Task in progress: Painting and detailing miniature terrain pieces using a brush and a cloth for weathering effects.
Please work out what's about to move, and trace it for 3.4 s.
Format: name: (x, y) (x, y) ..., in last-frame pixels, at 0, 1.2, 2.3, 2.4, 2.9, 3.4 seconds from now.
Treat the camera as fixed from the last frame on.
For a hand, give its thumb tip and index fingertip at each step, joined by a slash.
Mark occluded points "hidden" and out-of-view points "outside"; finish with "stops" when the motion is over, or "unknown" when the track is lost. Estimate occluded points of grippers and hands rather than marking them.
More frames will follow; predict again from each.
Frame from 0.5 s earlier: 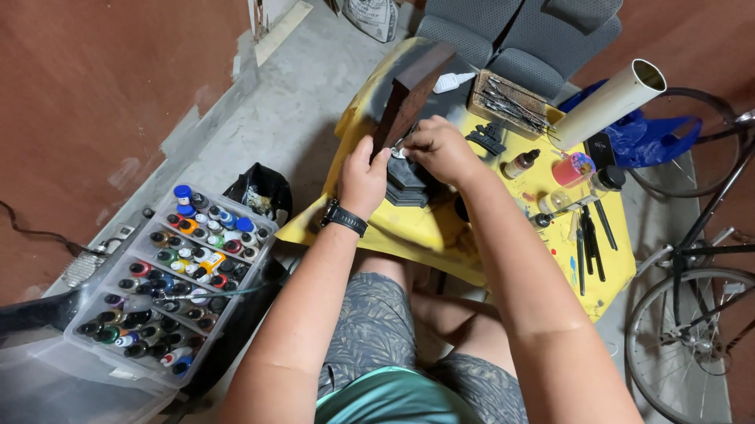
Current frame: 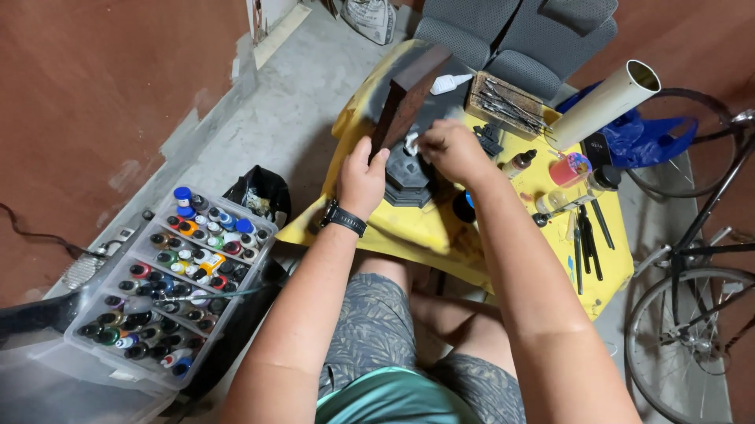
small white cloth: (412, 144) (408, 175) (421, 154) (427, 157) (433, 168) (504, 202)
right hand: (418, 148)/(419, 149) (414, 183)/(416, 184) (424, 164)/(427, 162) (433, 167)/(436, 166) (440, 178)/(440, 179) (507, 218)/(507, 209)

